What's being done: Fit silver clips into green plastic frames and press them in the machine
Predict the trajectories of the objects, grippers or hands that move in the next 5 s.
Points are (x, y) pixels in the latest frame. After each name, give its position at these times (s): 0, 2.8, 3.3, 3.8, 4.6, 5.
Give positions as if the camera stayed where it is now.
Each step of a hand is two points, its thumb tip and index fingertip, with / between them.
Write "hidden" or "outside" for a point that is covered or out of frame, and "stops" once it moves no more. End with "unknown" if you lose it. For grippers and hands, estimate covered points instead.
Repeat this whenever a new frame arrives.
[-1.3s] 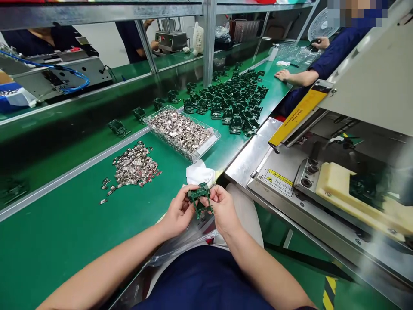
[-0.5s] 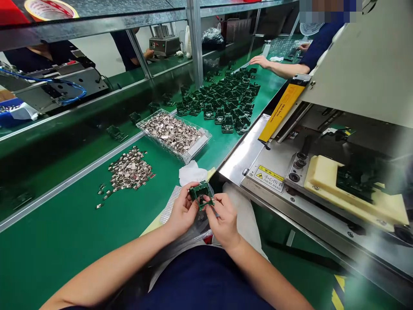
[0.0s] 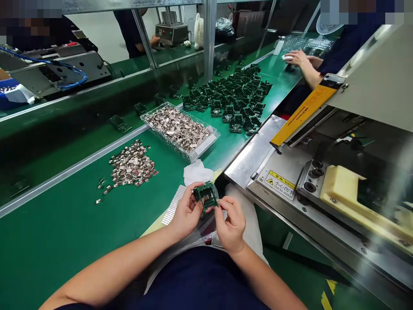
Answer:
green plastic frame: (381, 198) (124, 128) (103, 128) (114, 125) stops
green plastic frame: hidden (20, 172) (20, 172) (24, 170) (50, 238) (60, 236)
left hand: (207, 199)/(203, 185) (125, 135)/(112, 122) (104, 128)/(85, 123) (37, 170)/outside (69, 240)/(14, 231) (74, 236)/(46, 226)
right hand: (219, 207)/(214, 201) (244, 199)/(243, 192) unknown

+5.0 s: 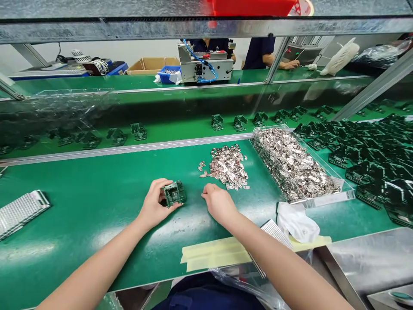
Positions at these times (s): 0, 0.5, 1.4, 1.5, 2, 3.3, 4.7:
green plastic frame: (174, 194) (258, 221) (260, 232) (259, 232) (267, 245) (296, 237) outside
left hand: (180, 202)/(173, 182) (264, 235)/(258, 209) (259, 234)/(259, 218) (259, 232)/(259, 218) (270, 246)/(266, 230) (304, 244)/(292, 224) outside
right hand: (206, 195)/(204, 196) (279, 234)/(280, 228) (269, 236)/(274, 233) (267, 235)/(273, 233) (275, 248)/(290, 262) (319, 268)/(314, 267) unknown

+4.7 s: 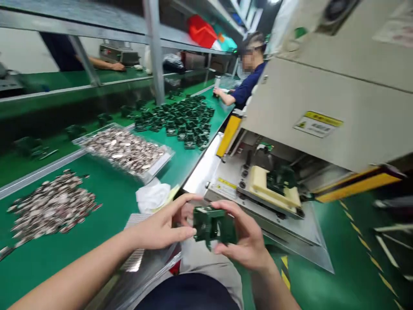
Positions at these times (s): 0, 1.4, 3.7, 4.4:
green plastic frame: (281, 178) (212, 203) hidden hidden
left hand: (198, 225)/(206, 198) (204, 214)/(213, 192) unknown

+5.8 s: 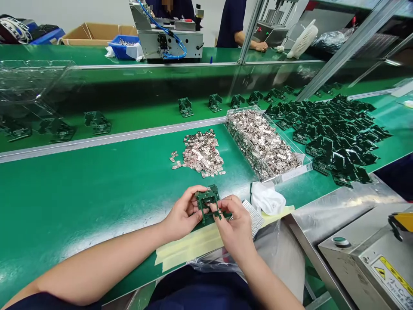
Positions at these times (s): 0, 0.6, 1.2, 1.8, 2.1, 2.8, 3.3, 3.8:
green plastic frame: (209, 203) (208, 207) (216, 219) (244, 238) (220, 199) (203, 186) (248, 202) (249, 198)
silver gridded sheet of small pieces: (251, 218) (251, 218) (251, 218) (251, 218) (242, 230) (238, 225) (239, 240) (236, 233)
left hand: (208, 211)/(207, 192) (208, 208)/(206, 194) (220, 220)/(216, 204) (248, 239)/(240, 217) (227, 209)/(214, 197) (217, 197)/(198, 185) (255, 211)/(241, 198) (256, 206)/(244, 189)
right hand: (215, 206)/(213, 211) (216, 207)/(216, 209) (224, 220)/(228, 222) (261, 242)/(261, 243) (260, 246)/(249, 219) (235, 219)/(239, 221) (264, 251)/(258, 233) (247, 251)/(236, 253)

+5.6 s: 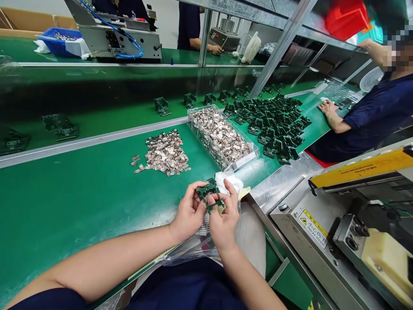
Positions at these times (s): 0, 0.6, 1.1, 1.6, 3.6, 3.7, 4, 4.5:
green plastic frame: outside outside outside (374, 234) hidden hidden hidden hidden
green plastic frame: (210, 195) (216, 202) outside outside hidden hidden hidden hidden
green plastic frame: hidden hidden hidden hidden (79, 120) (81, 121) (85, 123) (105, 191)
left hand: (209, 198)/(206, 185) (213, 205)/(213, 190) outside/(412, 291) outside (135, 113)/(121, 100) (101, 116)/(89, 104) (86, 121)/(81, 112) (114, 206)/(84, 169)
right hand: (213, 197)/(211, 199) (226, 208)/(227, 200) outside outside (227, 188)/(223, 190) (202, 173)/(200, 177) (190, 169)/(188, 169) (174, 193)/(174, 199)

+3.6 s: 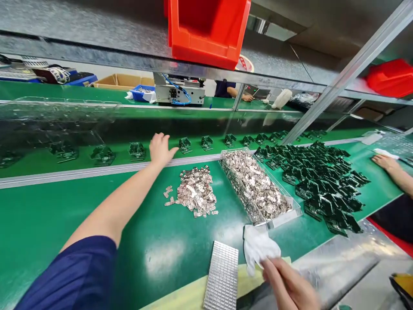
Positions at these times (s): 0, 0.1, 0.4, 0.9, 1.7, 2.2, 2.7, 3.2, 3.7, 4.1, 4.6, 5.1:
green plastic frame: (137, 152) (138, 152) (140, 154) (139, 224) (187, 232) (212, 266) (213, 274) (213, 275) (217, 280) (218, 281) stops
left hand: (177, 150)/(170, 138) (152, 149)/(147, 140) (141, 153)/(140, 146) (142, 244)/(131, 198) (194, 253)/(185, 222) (212, 279)/(212, 251) (211, 279)/(214, 254) (210, 278)/(213, 255) (211, 287)/(216, 259) (212, 289)/(218, 262) (212, 290)/(217, 265) (214, 287)/(215, 264)
right hand: (265, 260)/(258, 259) (232, 227)/(228, 229) (216, 214)/(214, 213) (196, 241)/(196, 248) outside (225, 275)/(220, 280) (220, 275)/(222, 290) (220, 276)/(218, 290) (223, 281)/(225, 297) (225, 290)/(227, 304) (225, 288)/(227, 304) (226, 290)/(226, 293)

